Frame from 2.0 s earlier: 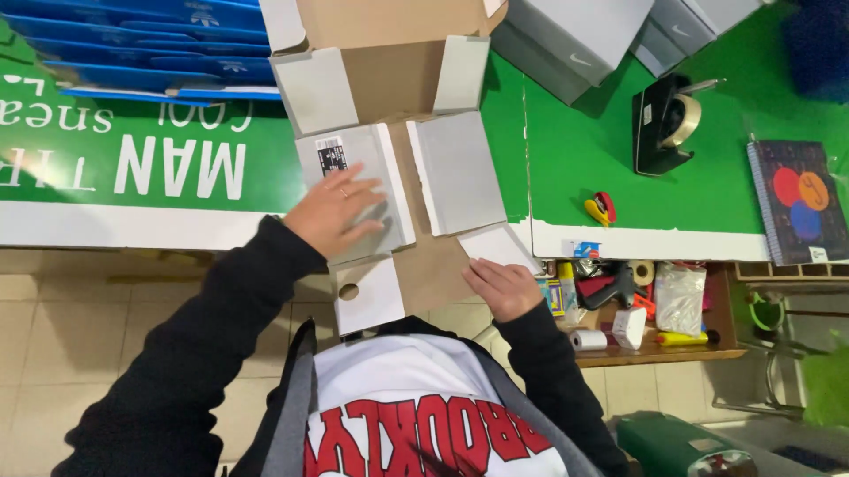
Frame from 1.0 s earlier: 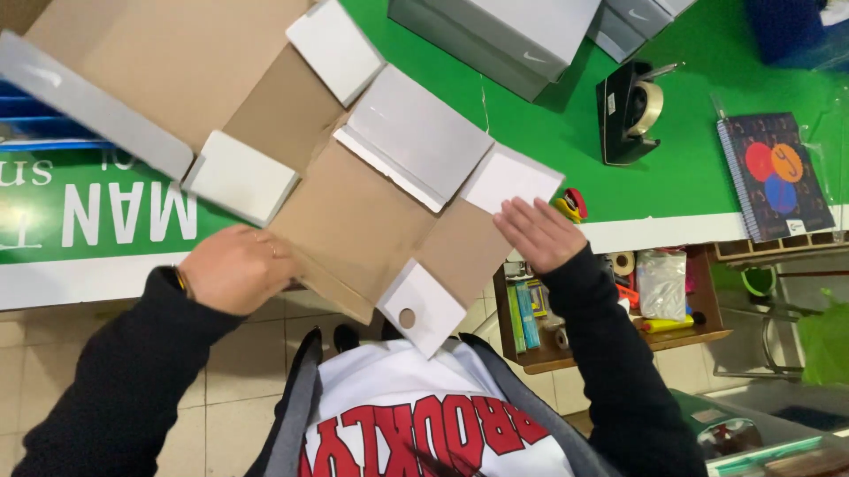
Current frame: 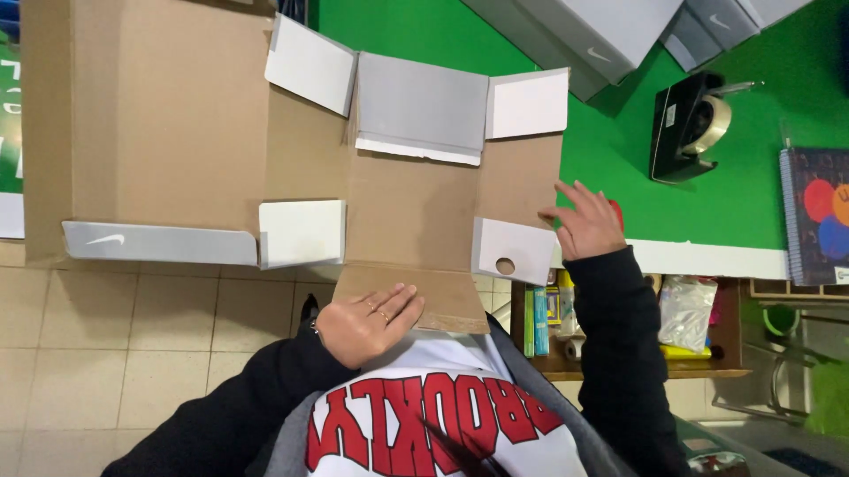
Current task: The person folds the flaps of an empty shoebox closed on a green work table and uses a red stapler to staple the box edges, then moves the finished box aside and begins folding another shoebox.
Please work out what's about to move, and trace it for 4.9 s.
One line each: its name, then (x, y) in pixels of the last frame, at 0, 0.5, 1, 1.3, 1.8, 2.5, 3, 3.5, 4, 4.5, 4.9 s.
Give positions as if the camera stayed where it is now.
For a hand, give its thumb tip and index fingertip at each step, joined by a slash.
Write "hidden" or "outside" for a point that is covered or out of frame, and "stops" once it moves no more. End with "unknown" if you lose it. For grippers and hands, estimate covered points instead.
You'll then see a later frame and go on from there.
grey cardboard shoebox: (292, 152) (303, 162) (295, 170) (289, 172) (290, 168) (318, 173) (316, 177) (316, 178) (309, 181) (308, 170) (308, 172)
left hand: (396, 318)/(413, 297) (402, 321)/(419, 296) (406, 335)/(400, 289) (303, 250)/(283, 228) (314, 257)/(309, 241) (400, 280)/(399, 273) (415, 277)/(409, 268) (409, 272)/(398, 275) (411, 276)/(396, 276) (419, 283)/(398, 270) (413, 284)/(404, 273)
right hand: (565, 228)/(547, 214) (509, 271)/(509, 266) (451, 272)/(449, 267) (452, 275)/(448, 269) (455, 274)/(449, 266) (444, 281)/(440, 265) (441, 277)/(435, 266) (498, 314)/(489, 270) (464, 287)/(459, 264) (457, 274)/(459, 268) (441, 290)/(433, 280)

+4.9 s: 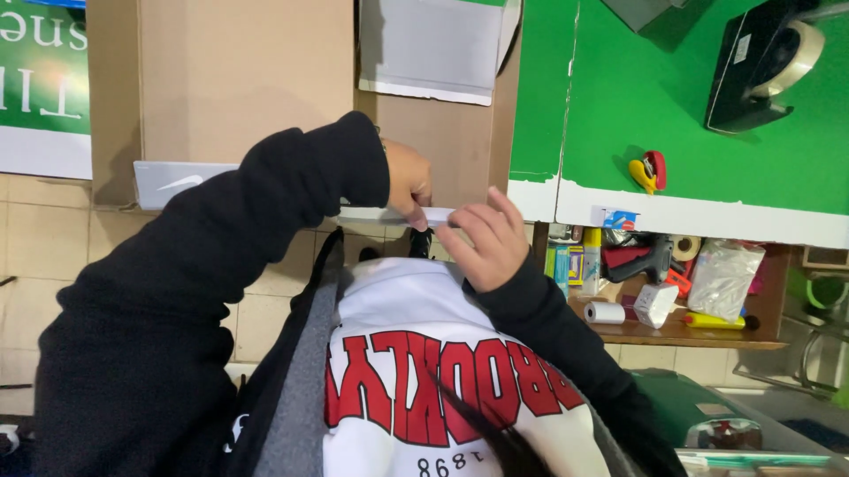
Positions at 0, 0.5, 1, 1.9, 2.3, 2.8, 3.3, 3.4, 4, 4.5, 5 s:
grey cardboard shoebox: (312, 95) (312, 85) (306, 100) (311, 60) (313, 59) (311, 83) (314, 86) (318, 84) (322, 91) (304, 92) (310, 94)
left hand: (421, 230)/(413, 218) (375, 203)/(356, 191) (326, 225)/(346, 188) (411, 235)/(430, 202) (412, 234)/(431, 205) (427, 233)/(454, 202) (428, 234)/(453, 202) (429, 234)/(455, 203) (464, 238)/(481, 217) (443, 241)/(467, 206) (403, 226)/(418, 200)
right hand: (451, 236)/(444, 225) (448, 236)/(433, 219) (448, 235)/(433, 219) (454, 235)/(440, 216) (482, 234)/(482, 217) (481, 232)/(486, 200) (489, 234)/(503, 216) (489, 234)/(502, 218) (498, 236)/(512, 221) (492, 237)/(494, 220) (490, 233)/(491, 209)

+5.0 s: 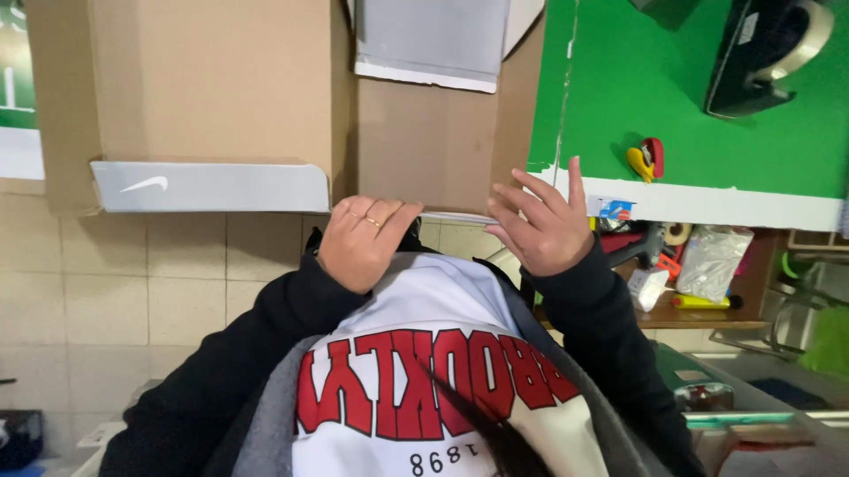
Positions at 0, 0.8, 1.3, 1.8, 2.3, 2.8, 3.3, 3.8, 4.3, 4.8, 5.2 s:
grey cardboard shoebox: (292, 99) (313, 97) (335, 86) (336, 75) (336, 74) (318, 82) (305, 94) (304, 95) (309, 95) stops
red and yellow stapler: (646, 159) (638, 122) (520, 210) (506, 204) (495, 203) (485, 202) (390, 185) (383, 188) (436, 190) (453, 194) (469, 189)
left hand: (400, 232)/(415, 204) (401, 223)/(418, 203) (414, 215)/(428, 193) (416, 211)/(429, 187) (415, 212)/(425, 182) (370, 189)/(374, 184) (360, 191)/(364, 177) (365, 197)/(368, 185) stops
right hand: (491, 230)/(492, 206) (614, 138)/(649, 104) (501, 237)/(509, 191) (501, 225)/(516, 196) (517, 207)/(525, 204) (485, 213)/(496, 183) (394, 205)/(402, 173) (387, 204)/(396, 176) (432, 211)/(449, 179) (451, 207)/(468, 187) (463, 210)/(483, 179)

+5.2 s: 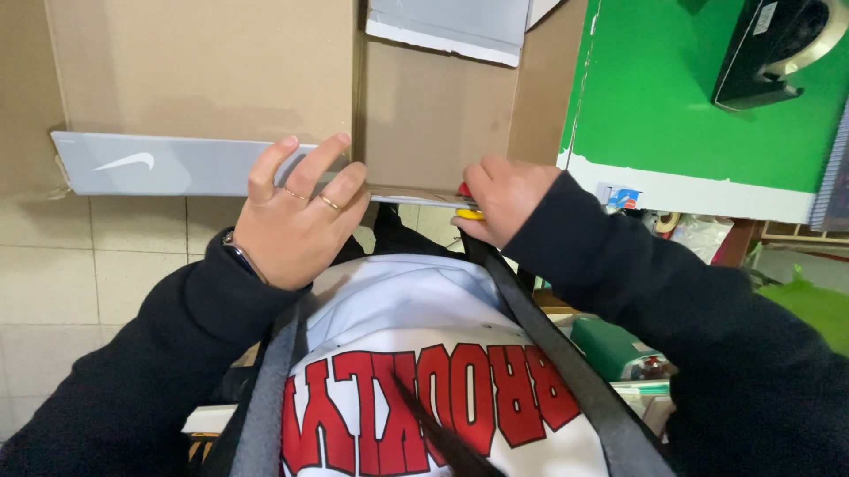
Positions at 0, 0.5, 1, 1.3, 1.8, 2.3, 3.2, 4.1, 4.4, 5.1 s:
grey cardboard shoebox: (292, 95) (287, 115) (296, 139) (292, 121) (302, 101) (306, 92) (278, 75) stops
red and yellow stapler: (468, 203) (555, 233) (587, 261) (488, 235) (409, 215) (408, 210) (450, 304) (453, 397) (510, 387) (585, 261)
small blue staple box: (620, 197) (620, 197) (620, 197) (620, 197) (620, 197) (620, 197) (620, 197) (620, 197) (620, 197) (603, 224)
left hand: (352, 204)/(359, 193) (344, 228)/(357, 210) (343, 248)/(352, 235) (350, 225)/(358, 214) (357, 203)/(359, 197) (354, 204)/(358, 197) (424, 327)/(427, 273) (436, 370)/(459, 357) (504, 339)/(519, 345) (594, 269)/(598, 240)
right hand: (459, 222)/(482, 189) (528, 249)/(554, 202) (552, 281)/(580, 235) (472, 241)/(477, 181) (393, 252)/(408, 187) (393, 233)/(413, 196) (482, 310)/(456, 272) (429, 430)/(466, 422) (499, 432)/(529, 423) (602, 234)/(622, 212)

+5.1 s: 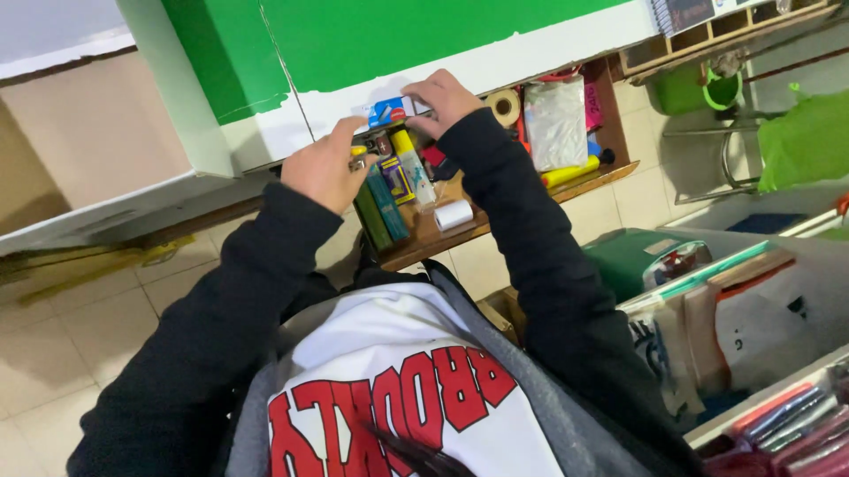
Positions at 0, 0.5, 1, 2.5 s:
red and yellow stapler: (358, 158) (361, 132) (350, 135) (334, 140)
left hand: (375, 162)/(356, 128) (383, 136)/(372, 110) (378, 140)/(352, 114) (360, 127)/(350, 127)
right hand: (410, 125)/(405, 89) (411, 134)/(409, 105) (411, 134)/(408, 104) (404, 130)/(402, 113)

